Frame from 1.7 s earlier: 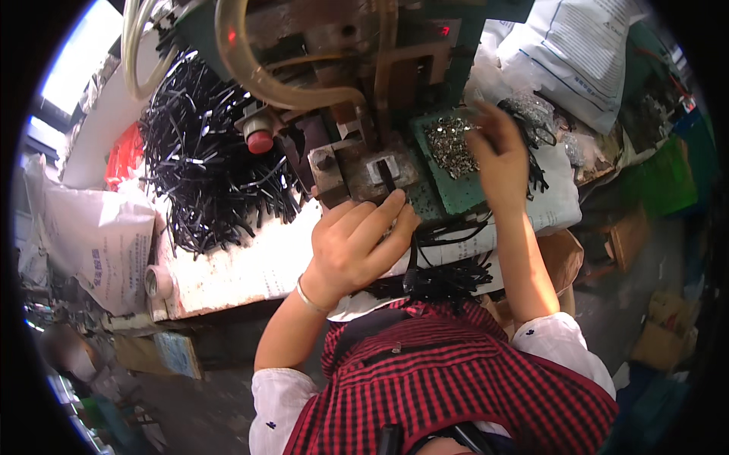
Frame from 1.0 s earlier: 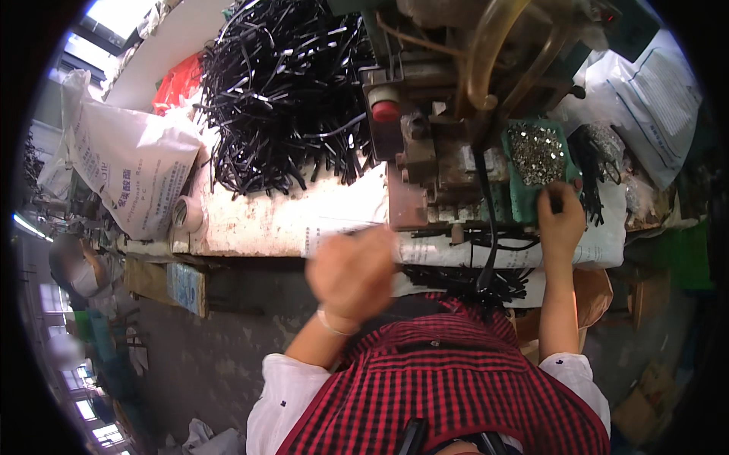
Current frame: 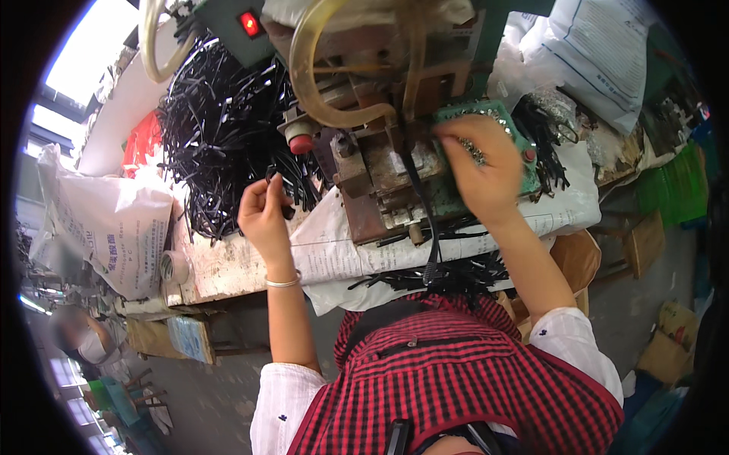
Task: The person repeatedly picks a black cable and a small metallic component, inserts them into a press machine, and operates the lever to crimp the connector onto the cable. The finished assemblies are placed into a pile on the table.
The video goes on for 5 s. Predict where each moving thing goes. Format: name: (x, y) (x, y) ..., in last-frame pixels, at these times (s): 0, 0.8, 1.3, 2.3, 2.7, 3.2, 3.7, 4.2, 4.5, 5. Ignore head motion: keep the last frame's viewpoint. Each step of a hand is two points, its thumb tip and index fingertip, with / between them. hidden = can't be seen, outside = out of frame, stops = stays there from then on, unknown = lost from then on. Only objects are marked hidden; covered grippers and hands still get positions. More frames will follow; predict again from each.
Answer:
black strap: (271, 182) (413, 202) (433, 230) (433, 218) (433, 218) hidden hidden hidden hidden hidden
black strap: hidden hidden hidden hidden (274, 196) (308, 273) (438, 228) (431, 215) stops
left hand: (277, 181)/(278, 184) (422, 227)/(412, 217) (434, 214)/(433, 207) (283, 201)/(287, 189) (285, 187)/(286, 181) (354, 216)/(330, 211) (438, 205)/(436, 202) (357, 276)/(353, 266) (273, 204)/(272, 189) (259, 206)/(256, 193)
right hand: (454, 144)/(450, 135) (435, 171)/(441, 113) (487, 173)/(490, 169) (538, 194)/(539, 186) (441, 144)/(443, 131) (415, 157)/(431, 109) (508, 162)/(509, 147) (500, 172)/(504, 169) (489, 148)/(489, 141) (530, 192)/(531, 185)

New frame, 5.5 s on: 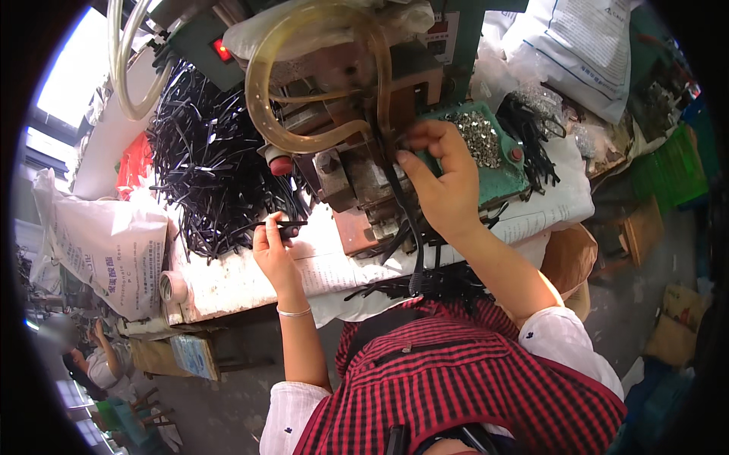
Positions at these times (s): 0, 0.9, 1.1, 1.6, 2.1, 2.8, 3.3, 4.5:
black strap: (279, 224) (417, 235) (422, 232) (416, 224) (416, 224) (416, 224) hidden hidden
black strap: hidden hidden hidden hidden hidden (366, 278) (390, 231) (414, 227)
left hand: (268, 219)/(277, 214) (414, 212)/(414, 211) (415, 208)/(416, 207) (291, 261)/(290, 251) (295, 212)/(287, 216) (385, 280)/(385, 272) (381, 235)/(387, 230) (323, 192)/(321, 187)
right hand: (402, 157)/(412, 130) (511, 154)/(504, 138) (498, 177)/(496, 166) (501, 180)/(502, 174) (499, 175)/(498, 168) (405, 160)/(415, 132) (401, 184)/(409, 127) (467, 156)/(466, 146)

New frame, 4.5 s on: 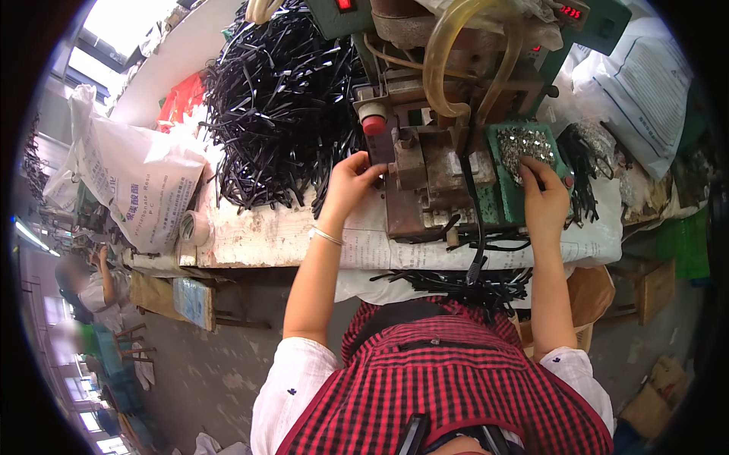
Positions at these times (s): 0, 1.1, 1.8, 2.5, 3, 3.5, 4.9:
black strap: hidden (311, 180) (406, 234) (476, 213) (481, 215) (481, 215) hidden
left hand: (376, 169)/(375, 164) (303, 170)/(312, 163) (439, 195)/(445, 188) (459, 230)/(466, 219) (410, 165)/(369, 139) (318, 180)/(318, 182) (475, 212)/(479, 208)
right hand: (524, 170)/(525, 160) (472, 155)/(494, 120) (475, 189)/(487, 125) (535, 187)/(538, 184) (554, 180)/(552, 169) (548, 191)/(547, 183) (532, 197)/(536, 190)

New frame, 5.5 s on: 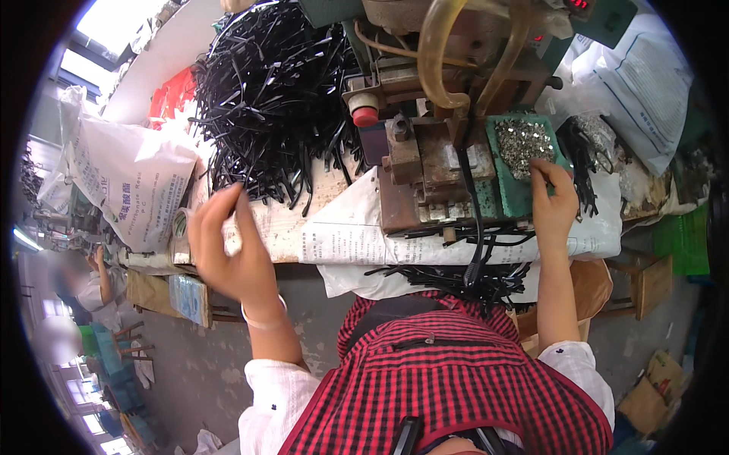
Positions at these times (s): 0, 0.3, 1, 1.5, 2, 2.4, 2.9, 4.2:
black strap: hidden hidden (289, 167) (310, 116) (342, 170) (311, 112) (253, 188) (302, 176)
small silver metal clip: hidden hidden (483, 126) (440, 139) (450, 142) (441, 138) hidden hidden
left hand: (240, 197)/(236, 189) (307, 177)/(303, 178) (295, 166)/(294, 159) (341, 105)/(348, 95) (322, 164)/(338, 145) (331, 99)/(341, 85) (245, 178)/(262, 168) (282, 171)/(297, 156)
right hand: (537, 173)/(537, 162) (536, 171)/(537, 162) (493, 133)/(493, 123) (449, 148)/(466, 121) (455, 152)/(466, 128) (452, 143)/(459, 125) (537, 170)/(541, 162) (510, 130)/(508, 121)

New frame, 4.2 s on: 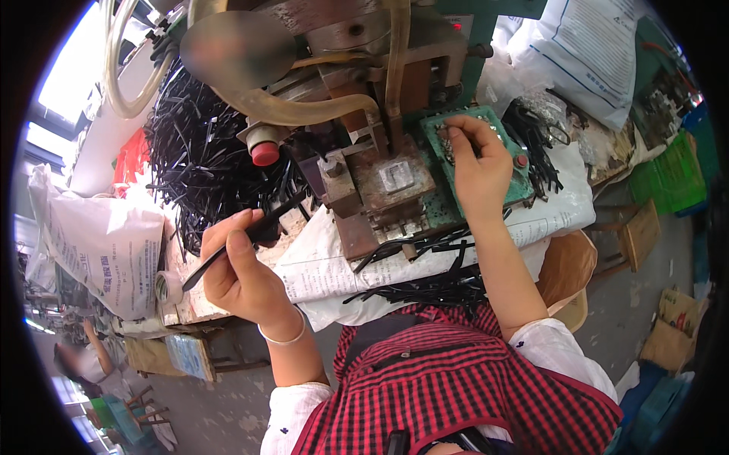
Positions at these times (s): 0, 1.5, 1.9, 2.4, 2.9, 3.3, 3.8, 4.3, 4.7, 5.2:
black strap: (247, 233) (422, 241) (418, 231) (418, 231) (418, 231) (418, 231) hidden hidden hidden hidden
black strap: hidden hidden hidden hidden (231, 227) (243, 221) (424, 242) (426, 233) stops
left hand: (230, 230)/(242, 212) (420, 230)/(425, 219) (352, 289)/(347, 280) (279, 223)/(274, 225) (236, 230)/(233, 224) (257, 209)/(263, 206) (412, 224)/(422, 216) (418, 234)/(425, 217) (186, 279)/(179, 275) (256, 239)/(255, 239)
right hand: (450, 133)/(447, 124) (494, 185)/(496, 178) (491, 156)/(490, 147) (495, 168)/(493, 162) (490, 178)/(486, 169) (407, 162)/(419, 134) (467, 143)/(463, 100) (489, 174)/(492, 171) (502, 163)/(505, 155) (543, 194)/(543, 186)

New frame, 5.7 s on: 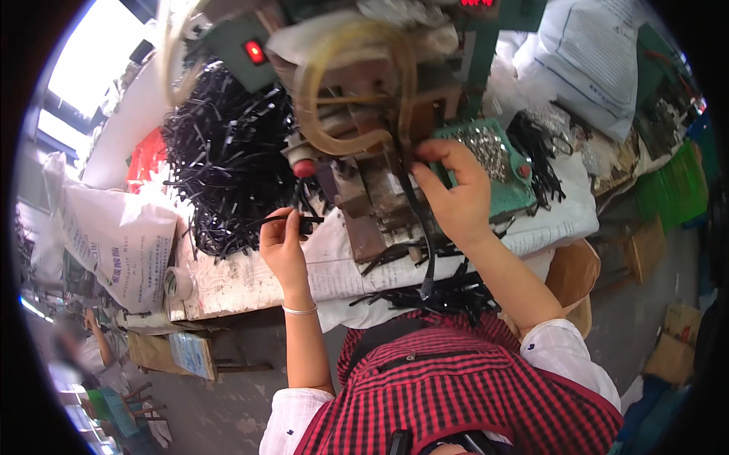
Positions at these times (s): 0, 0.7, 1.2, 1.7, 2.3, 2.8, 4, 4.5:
black strap: (282, 218) (430, 237) (426, 233) (425, 229) (425, 229) (425, 229) hidden hidden
black strap: hidden hidden hidden hidden hidden hidden (429, 231) (455, 216)
left hand: (290, 211)/(292, 212) (428, 230)/(428, 222) (426, 235)/(430, 224) (333, 184)/(318, 184) (294, 200)/(279, 197) (280, 238)/(276, 237) (422, 212)/(424, 206) (325, 198)/(307, 190)
right hand: (417, 166)/(419, 152) (464, 157)/(468, 113) (485, 187)/(491, 184) (489, 174)/(488, 163) (486, 186)/(483, 176) (417, 165)/(430, 133) (500, 182)/(501, 174) (489, 186)/(492, 185)

